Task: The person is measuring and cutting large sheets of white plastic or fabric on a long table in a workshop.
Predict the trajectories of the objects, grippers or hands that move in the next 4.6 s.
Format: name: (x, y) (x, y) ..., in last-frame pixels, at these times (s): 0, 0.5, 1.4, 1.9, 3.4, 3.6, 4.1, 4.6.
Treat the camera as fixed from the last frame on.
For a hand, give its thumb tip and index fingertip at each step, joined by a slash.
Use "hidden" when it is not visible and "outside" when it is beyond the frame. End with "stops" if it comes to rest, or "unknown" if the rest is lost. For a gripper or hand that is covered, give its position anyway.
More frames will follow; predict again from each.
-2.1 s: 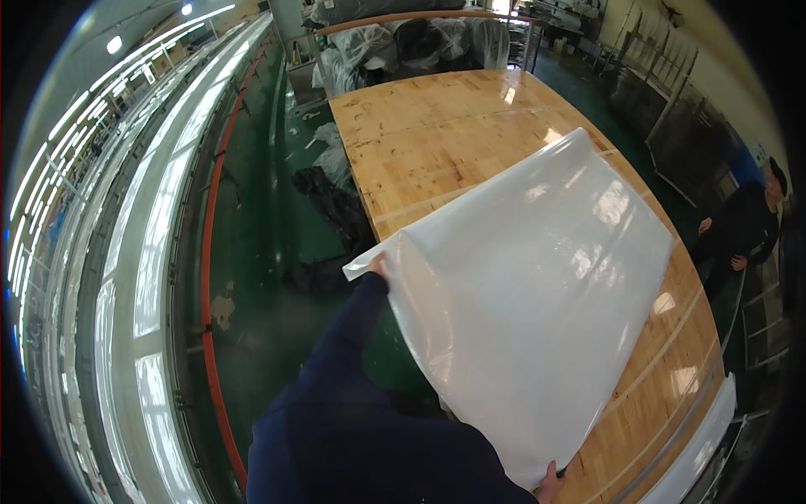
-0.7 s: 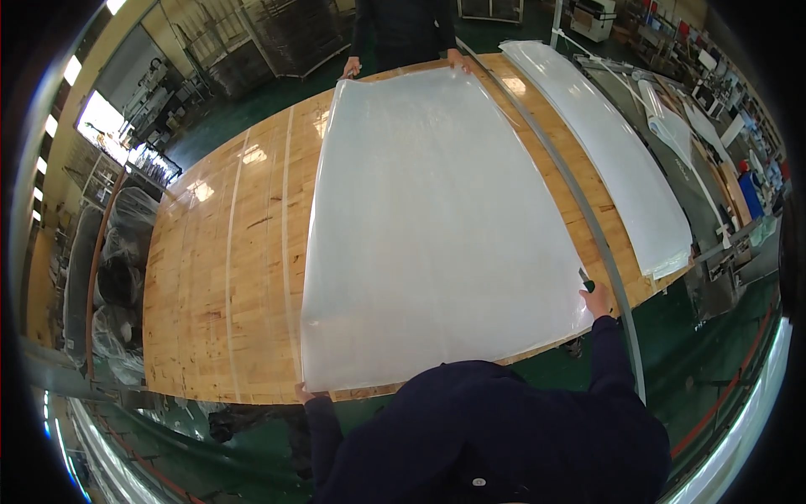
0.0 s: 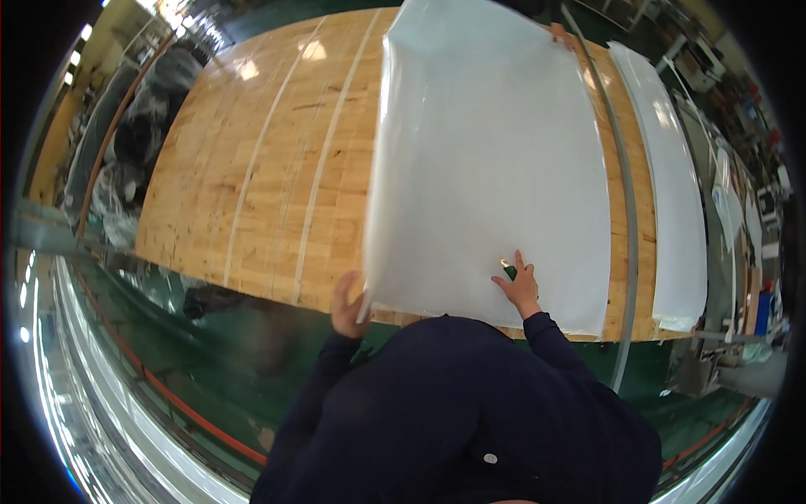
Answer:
large white plastic sheet: (485, 164) (459, 165) (480, 141) (467, 136) (467, 154) (470, 165) (484, 168) (484, 168)
left hand: (364, 297)/(361, 279) (316, 283)/(313, 280) (361, 143)/(381, 152) (348, 131)/(349, 140) (387, 235)/(380, 205) (367, 230)/(355, 202) (346, 255)/(321, 239) (432, 261)/(414, 227)

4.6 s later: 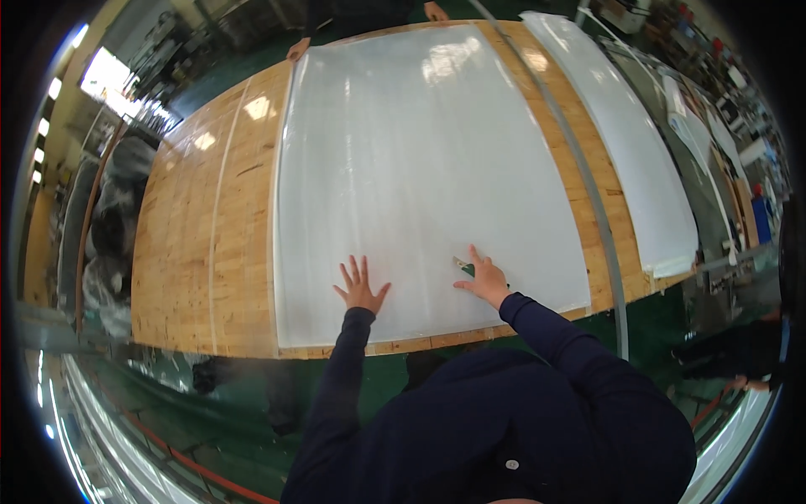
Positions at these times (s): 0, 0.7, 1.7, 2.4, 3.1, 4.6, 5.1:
large white plastic sheet: (418, 183) (456, 198) (467, 179) (492, 175) (478, 188) stops
long metal straightedge: (589, 183) (589, 183) (589, 183) (589, 183) (589, 183) (613, 231) (613, 231)
green utility knife: (466, 267) (594, 305) (593, 313) (594, 309) (609, 313) (621, 332) (621, 332)
right hand: (459, 286)/(476, 246) (579, 304)/(592, 309) (578, 307)/(591, 313) (579, 305)/(592, 313) (600, 312)/(610, 313) (615, 339)/(628, 331) (616, 339)/(629, 331)

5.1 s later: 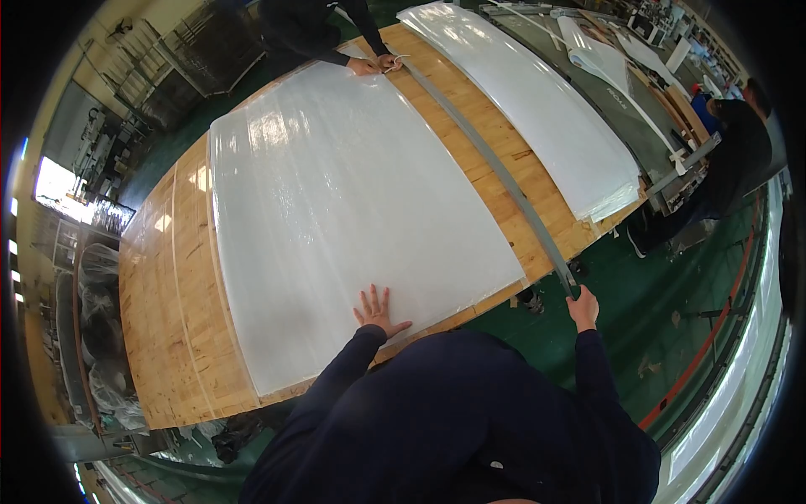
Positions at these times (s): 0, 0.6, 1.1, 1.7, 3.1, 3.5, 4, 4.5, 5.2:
long metal straightedge: (519, 195) (519, 196) (517, 196) (510, 190) (399, 271) (393, 275) (389, 275) (391, 275) (393, 266)
green utility knife: (574, 290) (575, 290) (574, 288) (573, 291) (453, 383) (444, 387) (441, 383) (445, 385) (416, 247)
right hand: (571, 299)/(583, 286) (571, 300)/(584, 286) (571, 299)/(583, 285) (569, 302)/(580, 287) (453, 391)/(461, 375) (446, 397)/(454, 377) (446, 398)/(454, 375) (446, 396)/(455, 375) (414, 258)/(424, 249)

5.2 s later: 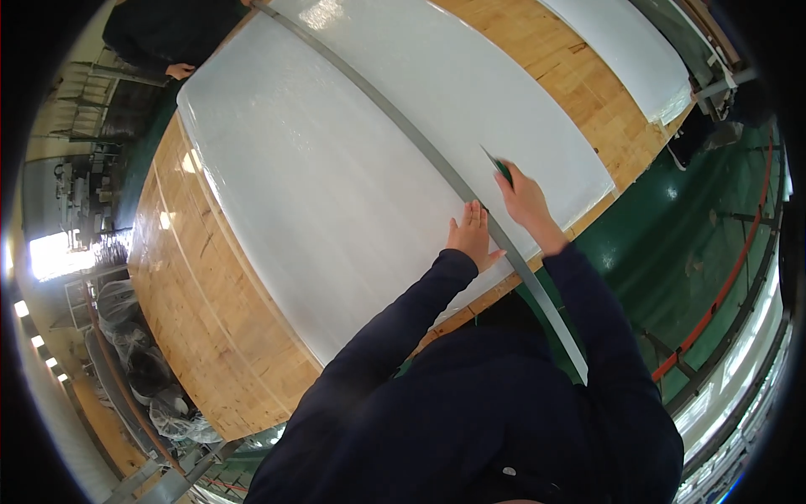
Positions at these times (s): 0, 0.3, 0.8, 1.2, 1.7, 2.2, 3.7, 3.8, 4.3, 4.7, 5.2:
long metal straightedge: (466, 193) (466, 193) (466, 193) (466, 193) (466, 193) (466, 193) (472, 188) (474, 186) (490, 179) (487, 181) (485, 185)
green utility knife: (500, 166) (415, 93) (329, 47) (366, 77) (421, 130) (483, 202) (562, 298) (563, 295) (573, 278) (568, 282) (566, 286)
left hand: (503, 254)/(481, 209) (496, 253)/(481, 214) (492, 258)/(488, 240) (486, 250)/(487, 233) (476, 234)/(482, 217) (462, 233)/(475, 211) (488, 248)/(479, 218) (490, 252)/(481, 223) (503, 266)/(515, 234) (504, 263)/(512, 237) (505, 269)/(511, 237)
right hand: (502, 181)/(508, 167) (421, 105)/(425, 90) (339, 56)/(337, 47) (333, 54)/(334, 54) (411, 118)/(397, 99) (504, 225)/(489, 198) (549, 311)/(563, 291) (551, 311)/(564, 292) (562, 294)/(576, 273) (557, 296)/(572, 276) (555, 297)/(568, 279)

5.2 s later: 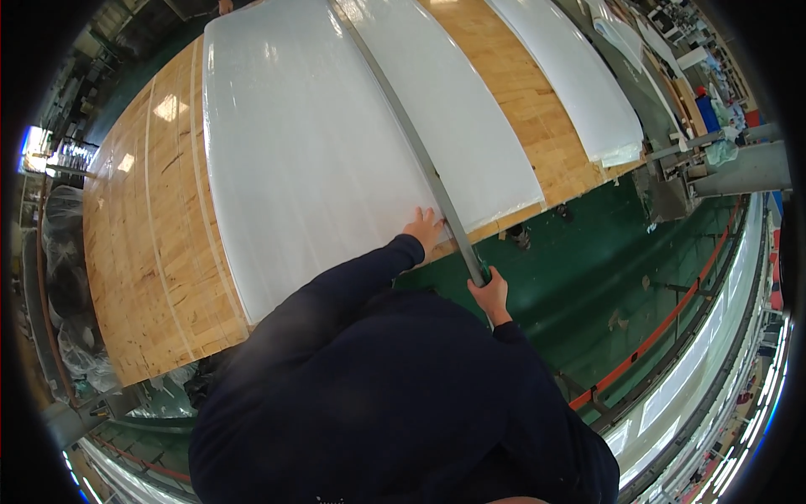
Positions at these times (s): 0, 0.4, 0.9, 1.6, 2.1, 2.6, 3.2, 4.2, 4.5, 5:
large white plastic sheet: (334, 139) (334, 139) (331, 141) (302, 148) (281, 151) (272, 150) stops
left hand: (431, 246)/(442, 219) (433, 248)/(442, 219) (431, 246)/(438, 221) (357, 202)/(354, 197) (246, 213)/(250, 210) (212, 212)/(212, 206) (210, 214)/(212, 208) (220, 228)/(223, 229) (224, 227)/(225, 234) (218, 238)/(226, 242)

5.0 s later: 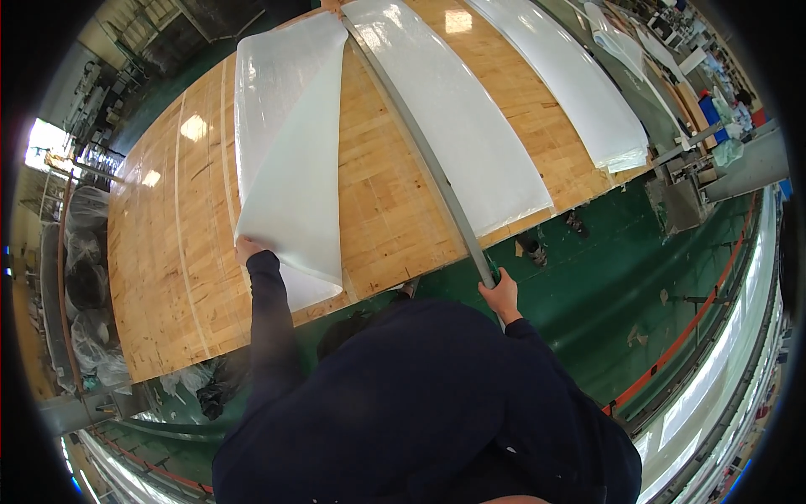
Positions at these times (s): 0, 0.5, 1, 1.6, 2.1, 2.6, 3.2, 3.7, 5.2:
large white plastic sheet: (297, 164) (296, 164) (293, 163) (320, 161) (346, 174) (349, 174) (337, 162) (330, 182) (330, 182)
long metal straightedge: (443, 182) (443, 183) (442, 181) (443, 182) (441, 184) (442, 184) (441, 174) (415, 192) (331, 240)
green utility knife: (494, 273) (494, 273) (495, 273) (495, 272) (494, 274) (495, 274) (497, 271) (473, 289) (379, 334)
left hand: (245, 237)/(252, 242) (247, 239)/(254, 243) (256, 237)/(258, 242) (355, 226)/(356, 220) (389, 258)/(388, 234) unknown

